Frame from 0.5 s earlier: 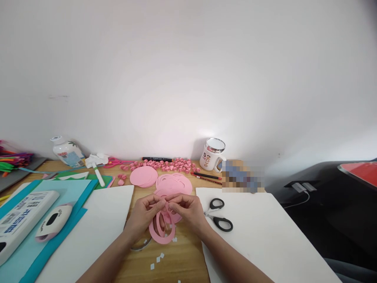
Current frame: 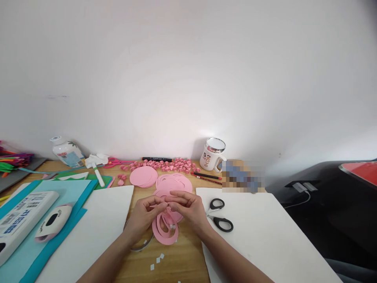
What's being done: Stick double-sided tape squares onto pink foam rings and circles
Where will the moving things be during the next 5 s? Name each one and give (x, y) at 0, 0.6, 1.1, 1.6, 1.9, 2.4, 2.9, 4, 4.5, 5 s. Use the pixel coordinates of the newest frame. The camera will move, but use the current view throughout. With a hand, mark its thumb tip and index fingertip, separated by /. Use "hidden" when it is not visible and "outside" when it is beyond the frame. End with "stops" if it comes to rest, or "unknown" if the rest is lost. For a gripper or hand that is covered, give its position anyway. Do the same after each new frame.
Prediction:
pink foam spiral ring: (165, 224) (165, 222) (165, 221) (168, 213) (172, 210) (169, 210) (169, 209) (168, 212) (168, 208) (167, 205)
left hand: (168, 204)/(167, 210) (168, 207)/(168, 205) (167, 204)/(167, 202) (163, 197)/(166, 192) (168, 204)/(169, 200) (166, 200)/(164, 206) (167, 205)/(167, 200) (161, 208)/(170, 197) (162, 200)/(163, 192) (155, 202)/(162, 192)
right hand: (171, 205)/(170, 194) (170, 207)/(175, 197) (170, 212)/(173, 203) (177, 195)/(176, 192) (180, 192)/(180, 190) (175, 200)/(178, 195) (177, 198)/(177, 196) (180, 195)/(181, 194) (183, 193)/(183, 188) (181, 194)/(182, 193)

